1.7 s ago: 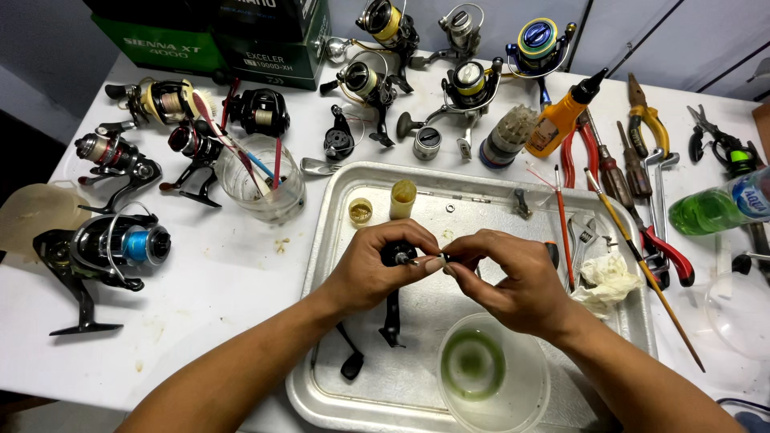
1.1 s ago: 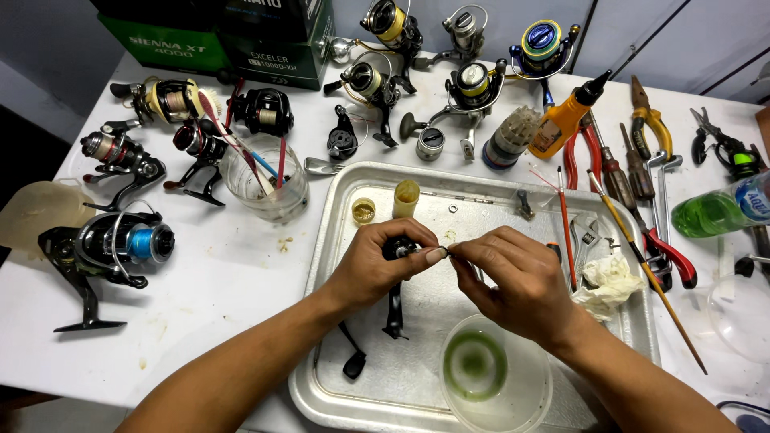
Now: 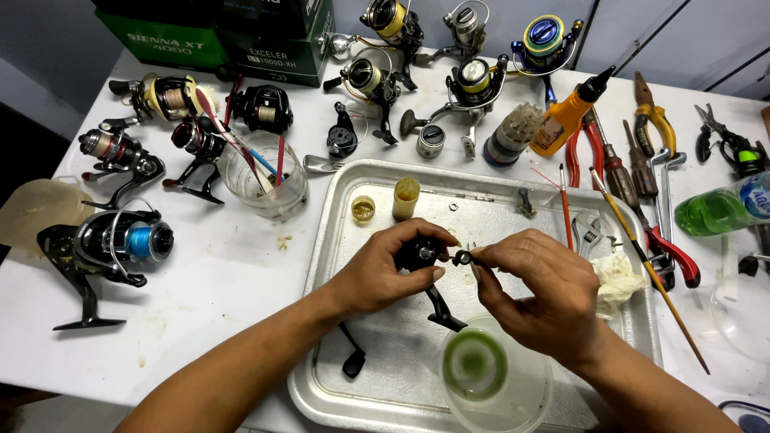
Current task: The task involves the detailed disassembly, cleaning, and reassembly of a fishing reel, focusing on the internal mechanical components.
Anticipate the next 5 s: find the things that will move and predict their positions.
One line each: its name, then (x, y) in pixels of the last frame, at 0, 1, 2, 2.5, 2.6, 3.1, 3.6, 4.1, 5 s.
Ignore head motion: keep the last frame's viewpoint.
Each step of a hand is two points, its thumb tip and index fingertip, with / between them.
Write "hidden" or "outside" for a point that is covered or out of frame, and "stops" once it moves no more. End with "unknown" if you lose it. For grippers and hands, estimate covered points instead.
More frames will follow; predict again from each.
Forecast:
black spinning reel body: (417, 256) (420, 257) (424, 258) (420, 259) (420, 259) (423, 266) (426, 266) (419, 232) (443, 262)
small metal pawl with ring end: (462, 257) (444, 256) (442, 258) (434, 260) (435, 260) (439, 272) hidden hidden hidden
left hand: (442, 271)/(454, 243) (444, 275)/(456, 235) (426, 278)/(455, 226) (419, 262)/(451, 221) (418, 264)/(450, 223) (421, 279)/(449, 226) (427, 279)/(450, 221) (422, 241)/(432, 191) (446, 295)/(466, 218)
right hand: (474, 263)/(476, 256) (450, 261)/(451, 256) (442, 264)/(447, 257) (447, 270)/(449, 257) (448, 269)/(450, 257) (446, 270)/(452, 259) (448, 267)/(450, 257) (480, 238)/(470, 216) (501, 208)/(477, 211)

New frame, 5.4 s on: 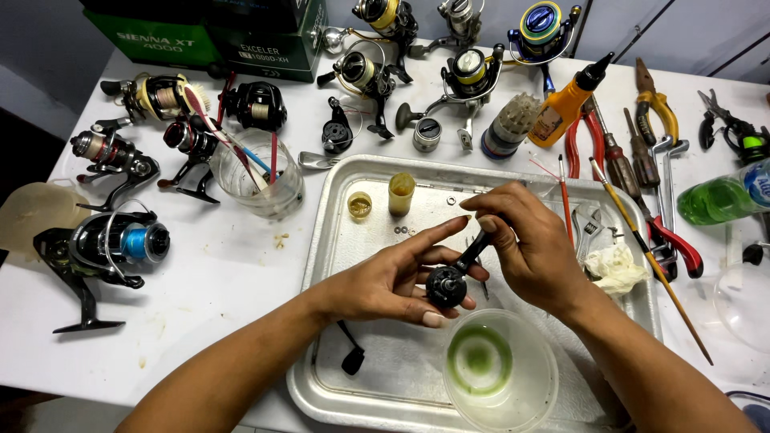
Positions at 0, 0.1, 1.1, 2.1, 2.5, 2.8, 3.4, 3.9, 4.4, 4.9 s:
black spinning reel body: (448, 284) (448, 286) (397, 227) (392, 237) (409, 254) (413, 254) (410, 253) (411, 254) (408, 261) (408, 252)
small metal pawl with ring end: hidden hidden hidden (433, 252) (468, 245) (462, 245) (448, 245) (448, 247) (448, 241) (446, 248)
left hand: (437, 318)/(468, 222) (431, 272)/(469, 226) (376, 213)/(403, 185) (382, 223)/(406, 202) (416, 250)/(430, 233) (441, 257)/(446, 241) (442, 256)/(445, 247) (441, 261)/(441, 252) (443, 241)/(447, 253) (442, 255)/(439, 248)
right hand: (486, 215)/(466, 204) (482, 218)/(462, 202) (480, 211)/(481, 200) (440, 259)/(435, 245) (473, 253)/(467, 235) (468, 246)/(470, 233) (453, 252)/(440, 233) (453, 252)/(442, 237) (455, 247)/(449, 240) (443, 255)/(444, 250)

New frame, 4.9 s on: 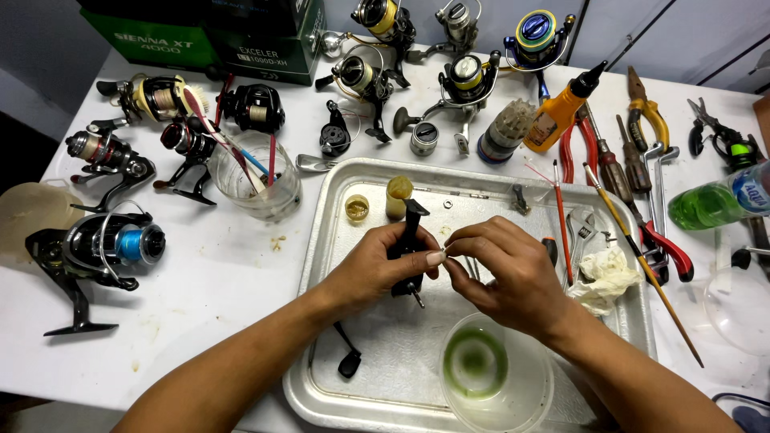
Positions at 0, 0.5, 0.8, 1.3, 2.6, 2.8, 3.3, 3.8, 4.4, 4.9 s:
black spinning reel body: (407, 255) (407, 255) (405, 255) (404, 254) (412, 237) (413, 239) (411, 239) (400, 230) (405, 236) (418, 242)
small metal pawl with ring end: (444, 251) (441, 257) (442, 259) (441, 258) (450, 251) (459, 239) (454, 242) (440, 249) (441, 262) (452, 234)
left hand: (440, 258)/(437, 251) (437, 254)/(440, 249) (437, 255)/(441, 249) (433, 249)/(441, 243) (427, 263)/(424, 223) (434, 268)/(426, 229) (439, 269)/(436, 223) (429, 255)/(414, 204) (428, 259)/(418, 205) (436, 267)/(435, 210)
right hand: (441, 258)/(442, 253) (445, 261)/(443, 261) (447, 259)/(444, 255) (454, 256)/(445, 259) (461, 256)/(458, 250) (474, 241)/(471, 236) (465, 238)/(464, 232) (451, 245)/(447, 239) (448, 268)/(447, 265) (459, 235)/(458, 229)

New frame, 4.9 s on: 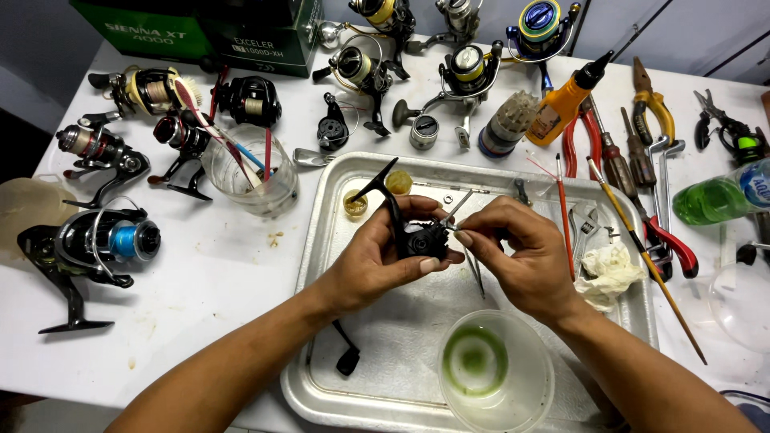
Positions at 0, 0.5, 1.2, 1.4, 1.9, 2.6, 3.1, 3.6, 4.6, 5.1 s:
small metal pawl with ring end: (452, 230) (450, 227) (448, 219) (447, 220) (446, 219) (445, 222) (447, 225) (446, 224) (445, 228) (432, 239)
left hand: (436, 264)/(435, 205) (437, 264)/(437, 204) (436, 259)/(434, 213) (435, 256)/(433, 213) (434, 252)/(430, 211) (432, 252)/(429, 212) (429, 252)/(430, 214) (426, 250)/(431, 212) (426, 255)/(436, 212) (421, 247)/(428, 208)
right hand: (459, 231)/(459, 224) (457, 230)/(456, 224) (460, 227)/(459, 225) (458, 226)/(460, 225) (456, 228)/(458, 224) (453, 227)/(452, 218) (456, 227)/(451, 220) (461, 223)/(451, 224) (464, 227)/(449, 232) (457, 250)/(439, 245)

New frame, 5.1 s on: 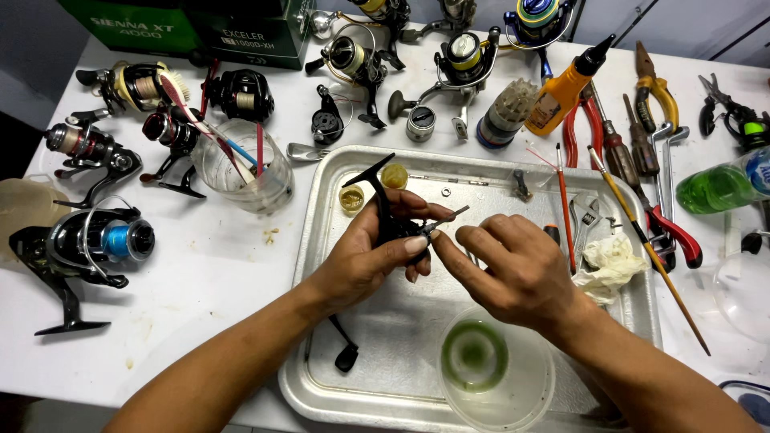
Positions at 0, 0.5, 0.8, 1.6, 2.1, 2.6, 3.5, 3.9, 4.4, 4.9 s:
black spinning reel body: (398, 232) (392, 233) (396, 239) (395, 239) (398, 243) (402, 246) (402, 253) (406, 244) stops
small metal pawl with ring end: (428, 235) (426, 242) (429, 252) (428, 260) hidden hidden hidden hidden hidden hidden
left hand: (417, 243)/(424, 203) (416, 240)/(418, 210) (421, 246)/(424, 210) (422, 251)/(425, 214) (423, 260)/(428, 217) (421, 260)/(432, 217) (410, 246)/(430, 220) (422, 255)/(417, 230) (426, 264)/(419, 228) (414, 257)/(411, 217)
right hand: (454, 246)/(435, 241) (439, 252)/(426, 244) (434, 257)/(431, 249) (432, 262)/(431, 260) (430, 272)/(430, 261) (429, 274)/(431, 269) (428, 280)/(422, 264) (440, 269)/(445, 254) (435, 265)/(443, 252) (439, 266)/(442, 244)

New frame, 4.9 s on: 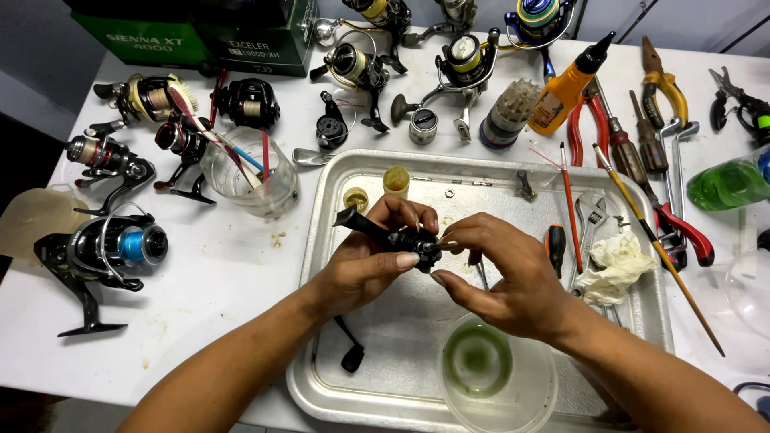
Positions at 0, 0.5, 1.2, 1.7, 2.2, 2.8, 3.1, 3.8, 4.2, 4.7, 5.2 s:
left hand: (414, 257)/(411, 219) (405, 259)/(402, 214) (409, 261)/(408, 215) (406, 276)/(418, 220) (401, 273)/(420, 221) (410, 260)/(421, 220) (411, 261)/(421, 220) (412, 251)/(425, 221) (412, 257)/(425, 220) (405, 264)/(424, 218) (401, 270)/(428, 215)
right hand: (439, 266)/(442, 245) (439, 270)/(434, 246) (442, 267)/(438, 250) (442, 266)/(439, 255) (439, 269)/(433, 261) (439, 273)/(436, 264) (435, 275)/(432, 268) stops

